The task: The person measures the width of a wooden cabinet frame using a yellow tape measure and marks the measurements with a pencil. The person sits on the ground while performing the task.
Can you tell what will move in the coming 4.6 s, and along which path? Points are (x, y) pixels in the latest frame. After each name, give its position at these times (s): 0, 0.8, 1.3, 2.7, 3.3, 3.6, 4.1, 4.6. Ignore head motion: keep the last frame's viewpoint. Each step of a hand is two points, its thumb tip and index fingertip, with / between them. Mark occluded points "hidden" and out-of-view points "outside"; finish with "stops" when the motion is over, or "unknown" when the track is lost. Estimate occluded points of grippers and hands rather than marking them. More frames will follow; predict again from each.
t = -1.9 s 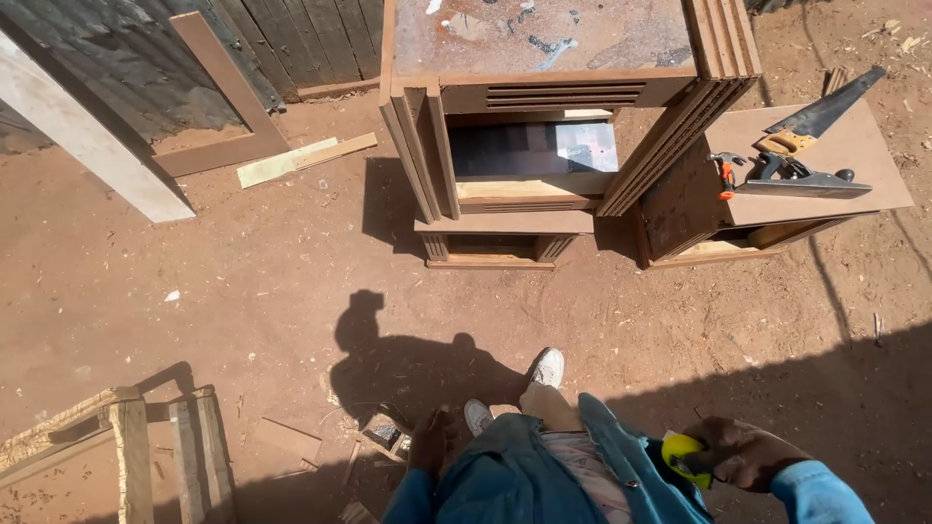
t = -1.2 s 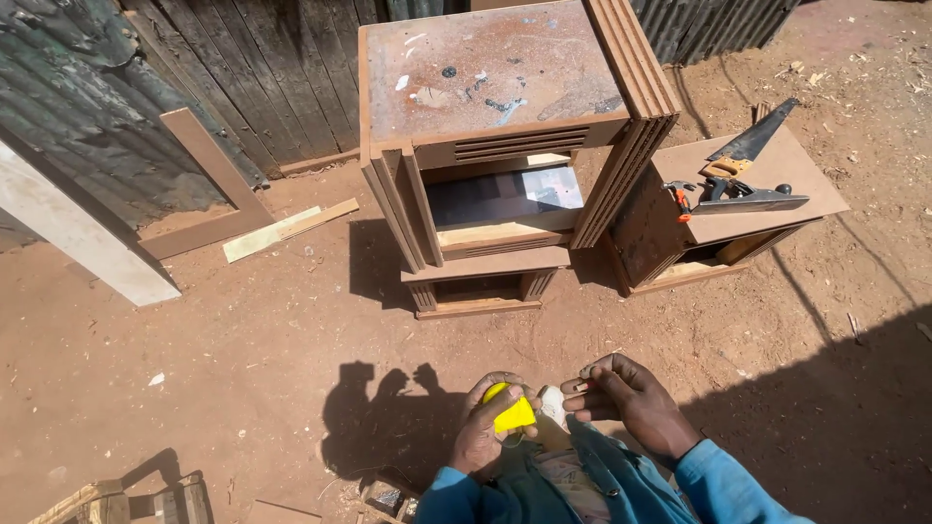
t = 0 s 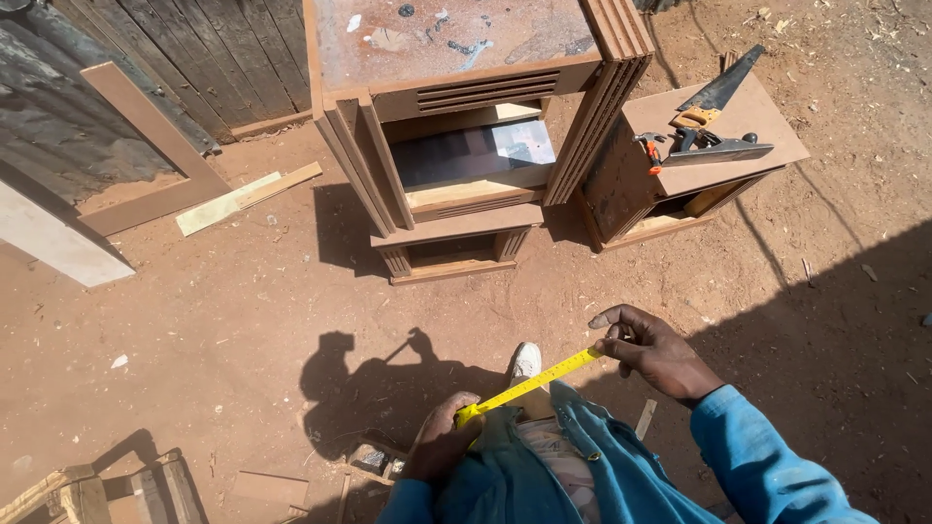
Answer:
yellow tape measure: (466, 418) (447, 435) (405, 437) (457, 424) (505, 389) (494, 375) (489, 377) (510, 406)
left hand: (487, 413)/(482, 400) (462, 438)/(460, 419) (423, 427)/(428, 436) (438, 385)/(464, 389) (514, 354)/(514, 345) (511, 358)/(505, 359) (509, 367)/(506, 369) (514, 377)/(513, 368)
right hand: (601, 348)/(597, 342) (619, 324)/(619, 321) (699, 271)/(701, 263) (561, 365)/(532, 336) (544, 397)/(523, 335) (553, 390)/(517, 341) (536, 406)/(504, 353) (539, 402)/(513, 354)

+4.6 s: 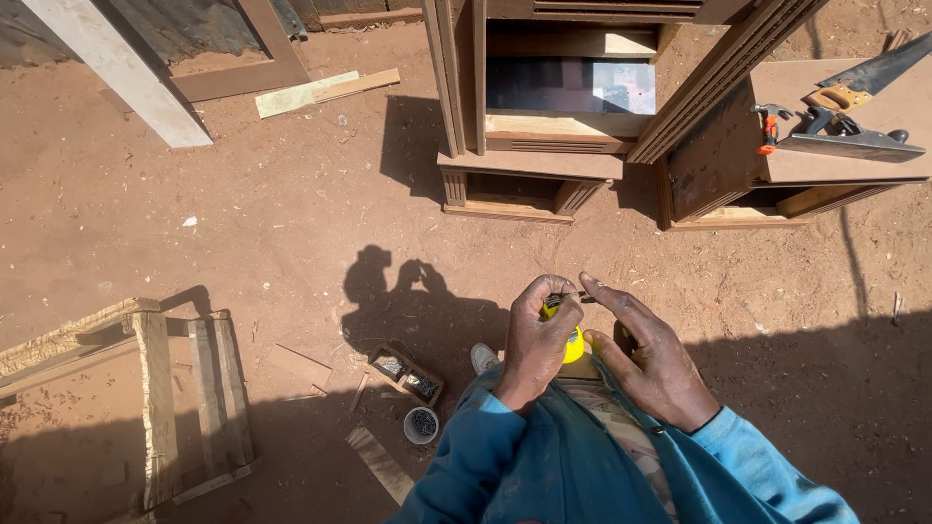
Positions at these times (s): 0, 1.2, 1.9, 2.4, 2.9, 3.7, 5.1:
yellow tape measure: (565, 332) (575, 340) (549, 334) (552, 327) (570, 354) (525, 324) (524, 332)
left hand: (579, 304)/(578, 296) (592, 299)/(592, 299) (562, 297)/(568, 280) (589, 313)/(592, 305) (581, 340)/(573, 341) (552, 301)/(560, 311) (542, 319)/(553, 311)
right hand: (597, 336)/(584, 281) (605, 342)/(595, 286) (607, 323)/(582, 301) (623, 314)/(586, 312) (617, 344)/(588, 354) (621, 345)/(569, 332) (619, 357)/(565, 343)

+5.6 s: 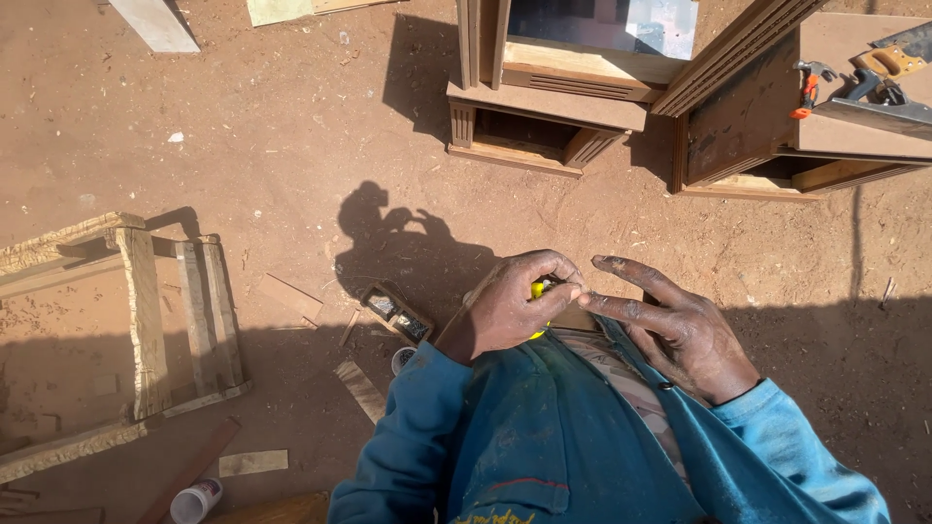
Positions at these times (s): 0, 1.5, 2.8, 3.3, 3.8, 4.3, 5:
yellow tape measure: (539, 303) (545, 277) (541, 289) (560, 321) (469, 258) (502, 161) (545, 85)
left hand: (574, 287)/(579, 283) (583, 262)/(587, 249) (576, 259)/(586, 259) (590, 255)/(610, 243) (491, 250)/(498, 247) (517, 152)/(519, 161) (554, 75)/(552, 80)
right hand: (626, 311)/(579, 307) (627, 315)/(587, 308) (612, 294)/(594, 290) (582, 301)/(564, 286) outside (742, 136)/(739, 138) (642, 70)/(639, 67)

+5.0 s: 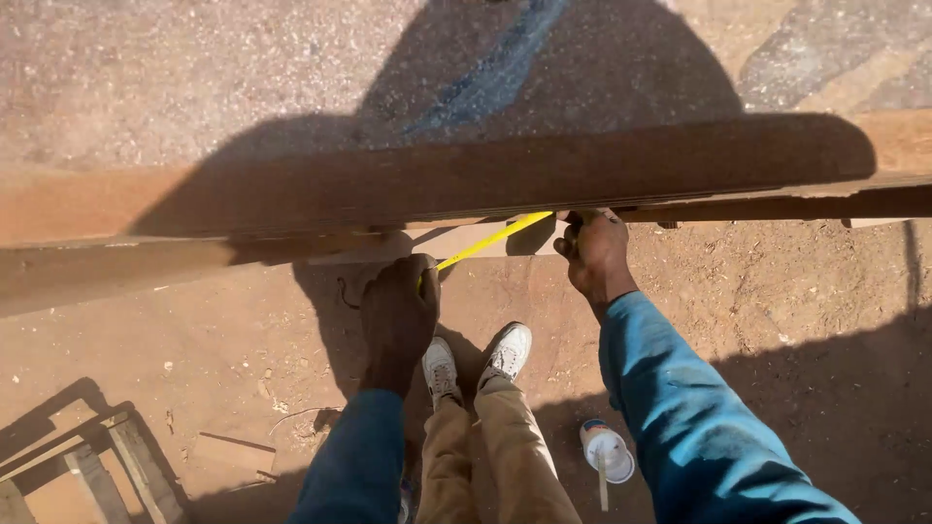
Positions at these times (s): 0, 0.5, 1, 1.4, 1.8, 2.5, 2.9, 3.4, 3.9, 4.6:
yellow tape measure: (424, 279) (435, 180) (430, 198) (428, 202) (435, 199) (435, 201) (440, 195) (438, 212) stops
short red pencil: hidden hidden hidden hidden (590, 335) (601, 307) (603, 291) (632, 217) (667, 217) (618, 220)
left hand: (431, 273)/(432, 275) (449, 179)/(440, 182) (438, 192)/(448, 195) (447, 196)/(439, 197) (451, 198)/(451, 197) (453, 201)/(456, 202) (460, 194)/(450, 187) (458, 200)/(459, 209) stops
right hand: (580, 208)/(573, 205) (575, 251)/(571, 245) (532, 403)/(532, 396) (587, 336)/(577, 330) (586, 335)/(581, 318) (605, 308)/(602, 304) (616, 293)/(605, 286) (644, 230)/(640, 221) (675, 231)/(679, 218) (628, 228)/(622, 222)

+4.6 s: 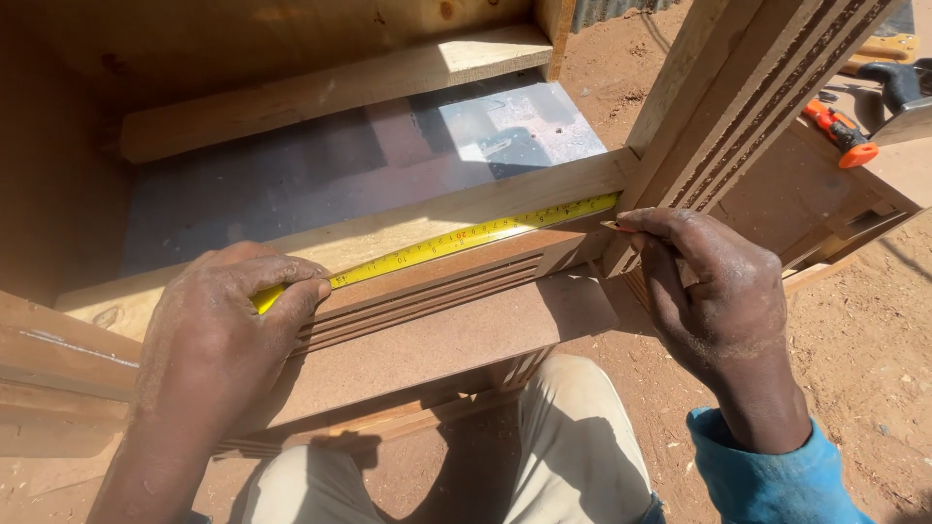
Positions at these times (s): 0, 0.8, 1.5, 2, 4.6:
yellow tape measure: (268, 300) (274, 299) (271, 300) (199, 363) (69, 405)
short red pencil: (619, 226) (618, 227) (626, 272) hidden hidden
left hand: (311, 278)/(329, 299) (319, 276)/(330, 292) (317, 279)/(329, 295) (254, 328)/(270, 348) (52, 413)/(41, 421)
right hand: (646, 233)/(627, 225) (640, 241)/(633, 229) (665, 281)/(643, 273) (702, 354)/(659, 341) (474, 259)/(469, 254)

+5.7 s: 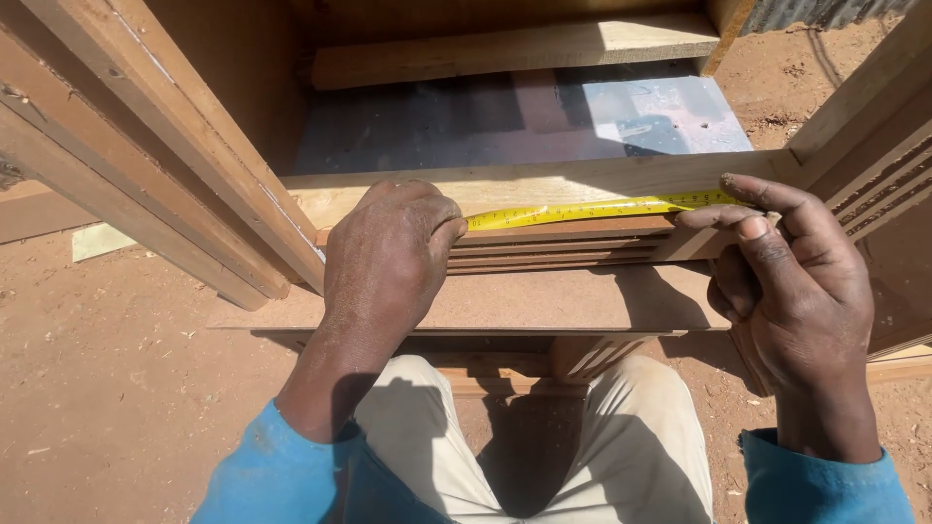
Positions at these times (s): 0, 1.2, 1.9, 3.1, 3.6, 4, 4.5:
yellow tape measure: (444, 229) (444, 230) (447, 236) (448, 238) (447, 238) (437, 234) (402, 231)
short red pencil: hidden (637, 200) (642, 210) (642, 213) (677, 220) (677, 228) (685, 228)
left hand: (455, 220)/(451, 243) (446, 220)/(448, 246) (447, 228)/(438, 257) (447, 229)/(438, 259) (450, 226)/(436, 262) (443, 219)/(419, 257) (404, 222)/(395, 250)
right hand: (747, 215)/(730, 187) (648, 200)/(630, 210) (652, 214)/(630, 223) (652, 217)/(631, 224) (684, 256)/(655, 204) (671, 243)/(657, 212) (674, 244)/(660, 213)

